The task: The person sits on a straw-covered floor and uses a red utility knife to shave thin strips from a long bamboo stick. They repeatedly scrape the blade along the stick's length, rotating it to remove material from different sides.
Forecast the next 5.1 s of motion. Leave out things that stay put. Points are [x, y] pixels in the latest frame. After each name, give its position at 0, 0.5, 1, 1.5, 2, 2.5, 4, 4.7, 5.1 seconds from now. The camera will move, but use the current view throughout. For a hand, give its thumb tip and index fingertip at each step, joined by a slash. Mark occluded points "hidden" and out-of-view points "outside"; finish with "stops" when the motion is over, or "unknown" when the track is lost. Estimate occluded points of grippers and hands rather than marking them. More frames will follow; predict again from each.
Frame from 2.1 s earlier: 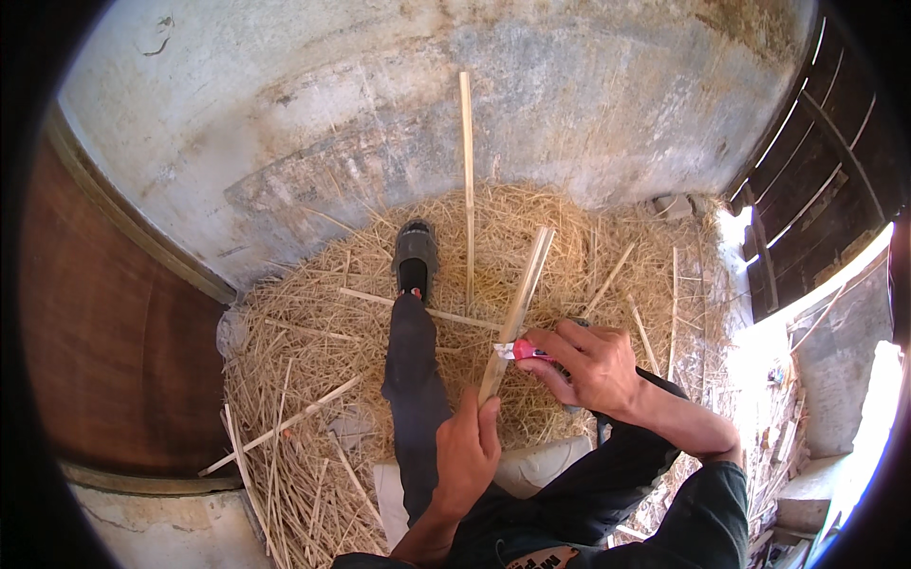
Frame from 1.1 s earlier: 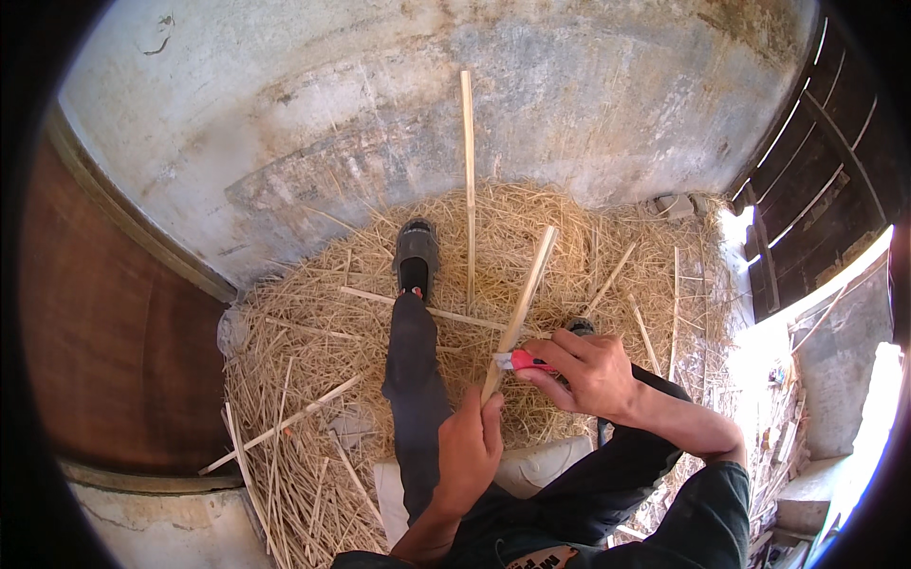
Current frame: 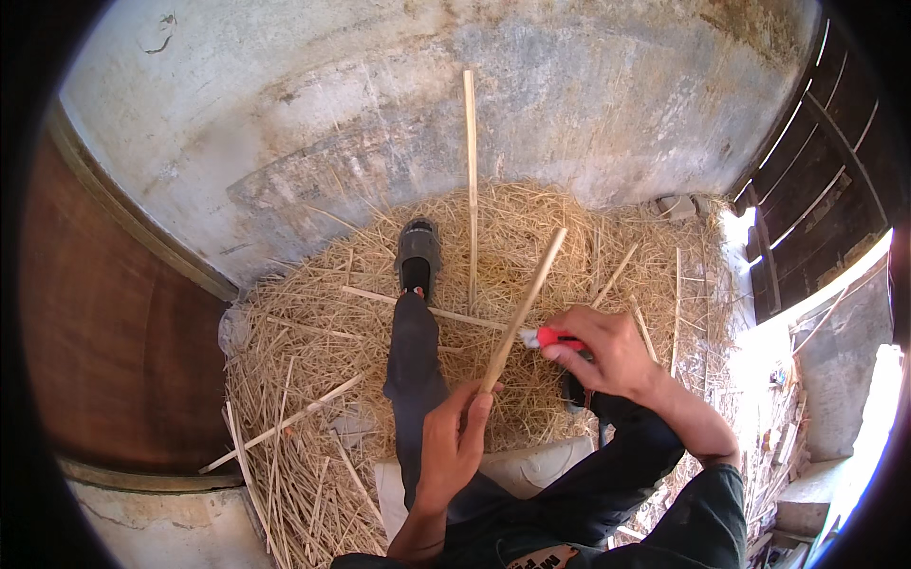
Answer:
long bamboo stick: [521, 316] [531, 305] [522, 311] [520, 333] [499, 342] [525, 302] [520, 316] [532, 367] [508, 326]
red utility knife: [555, 340] [537, 359] [535, 352] [574, 288] [599, 275] [527, 355] [526, 364] [630, 238] [531, 356]
left hand: [483, 395]/[494, 389] [504, 393]/[497, 371] [501, 395]/[490, 374] [490, 415]/[482, 392] [467, 422]/[471, 403] [494, 392]/[502, 374] [485, 404]/[507, 400] [483, 435]/[501, 434] [476, 408]/[496, 409]
right hand: [545, 355]/[550, 332] [528, 375]/[535, 350] [529, 365]/[536, 342] [557, 315]/[564, 295] [584, 285]/[590, 267] [521, 372]/[524, 348] [521, 377]/[526, 354] [612, 250]/[616, 240] [524, 367]/[531, 347]

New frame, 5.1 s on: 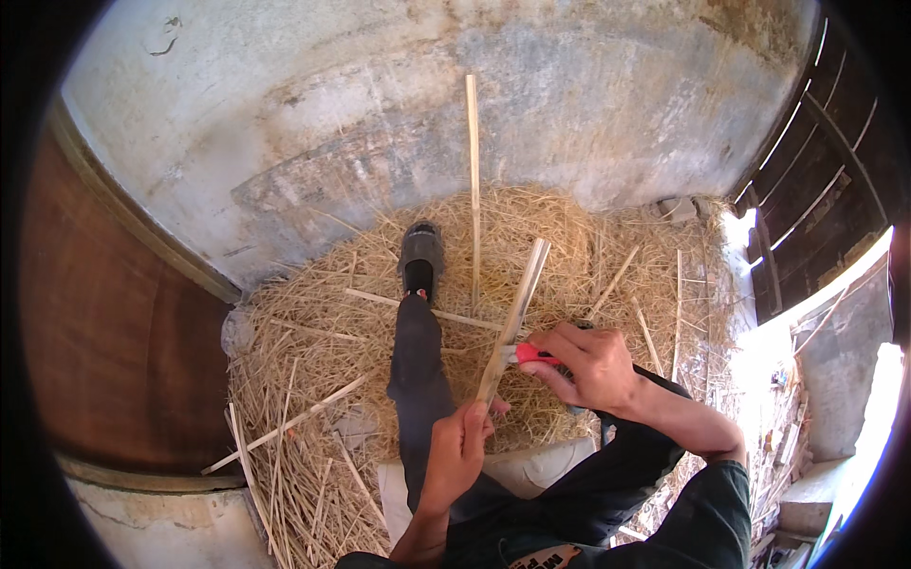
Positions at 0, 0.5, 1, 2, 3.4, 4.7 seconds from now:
long bamboo stick: [511, 326] [514, 324] [415, 343] [358, 331] [524, 331] [558, 209]
red utility knife: [534, 354] [537, 337] [594, 295] [590, 297] [668, 253] [552, 357]
left hand: [479, 406]/[500, 408] [485, 405]/[502, 406] [394, 424]/[418, 429] [302, 358]/[314, 332] [435, 398]/[412, 370] [519, 388]/[518, 380]
right hand: [528, 365]/[534, 346] [531, 352]/[535, 335] [588, 301]/[594, 282] [597, 307]/[600, 302] [657, 224]/[633, 230] [546, 378]/[551, 342]

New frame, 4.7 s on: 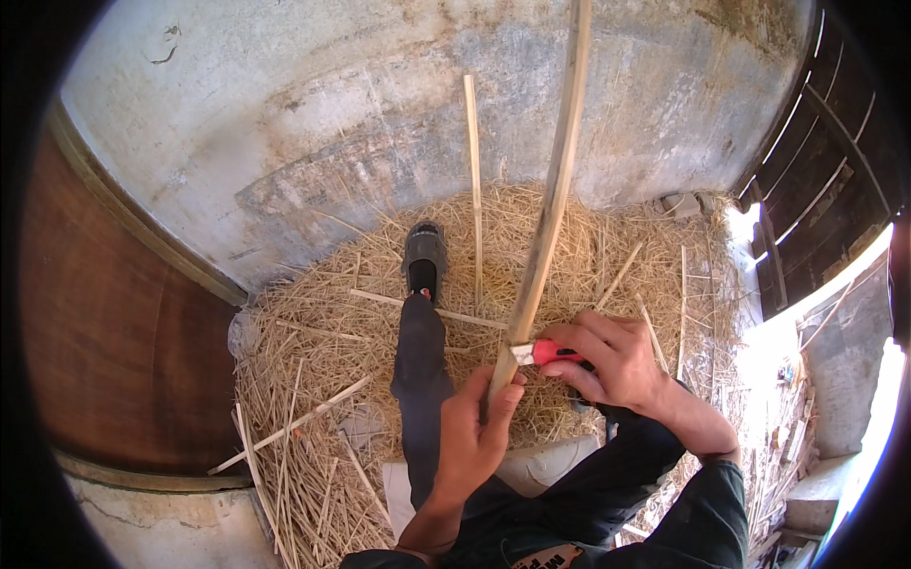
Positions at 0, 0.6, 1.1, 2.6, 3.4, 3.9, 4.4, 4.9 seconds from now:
long bamboo stick: [554, 206] [567, 217] [592, 294] [556, 214] [554, 223] [595, 292] [552, 237] [593, 245]
red utility knife: [549, 353] [551, 349] [644, 236] [541, 369] [537, 368] [658, 220] [579, 360] [552, 393]
left hand: [517, 384]/[517, 376] [516, 384]/[511, 387] [519, 426]/[508, 433] [524, 378]/[515, 382] [519, 378]/[505, 393] [525, 420]/[512, 430] [509, 400]/[499, 420] [536, 403]/[513, 413]
right hand: [543, 373]/[548, 338] [544, 367]/[551, 334] [631, 247]/[635, 236] [537, 384]/[541, 353] [535, 379]/[543, 351] [639, 241]/[644, 227] [568, 375]/[576, 345] [542, 408]/[550, 378]

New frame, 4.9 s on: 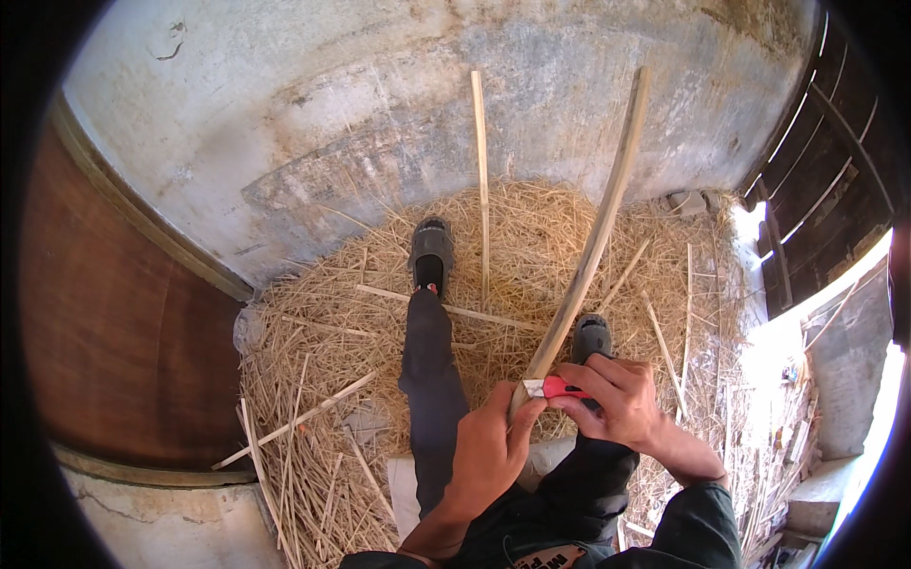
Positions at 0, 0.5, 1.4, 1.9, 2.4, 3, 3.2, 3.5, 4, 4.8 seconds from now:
long bamboo stick: [601, 239] [595, 253] [564, 338] [540, 267] [594, 239] [594, 285] [601, 314] [584, 336] [550, 268] [575, 259]
red utility knife: [559, 387] [557, 384] [680, 210] [638, 249] [548, 395] [601, 328] [645, 282] [693, 211] [561, 379] [553, 378]
left hand: [544, 397]/[521, 408] [535, 400]/[512, 412] [486, 454]/[472, 462] [495, 404]/[485, 421] [534, 399]/[517, 411] [528, 421]/[512, 433] [521, 442]/[506, 452] [497, 454]/[482, 463] [512, 412]/[503, 417] [527, 405]/[507, 417]
right hand: [550, 403]/[558, 373] [555, 391]/[562, 369] [673, 220]/[677, 219] [634, 261]/[638, 253] [544, 408]/[550, 379] [587, 341]/[594, 323] [635, 291]/[642, 273] [685, 216]/[690, 209] [554, 388]/[561, 363] [553, 382]/[561, 363]

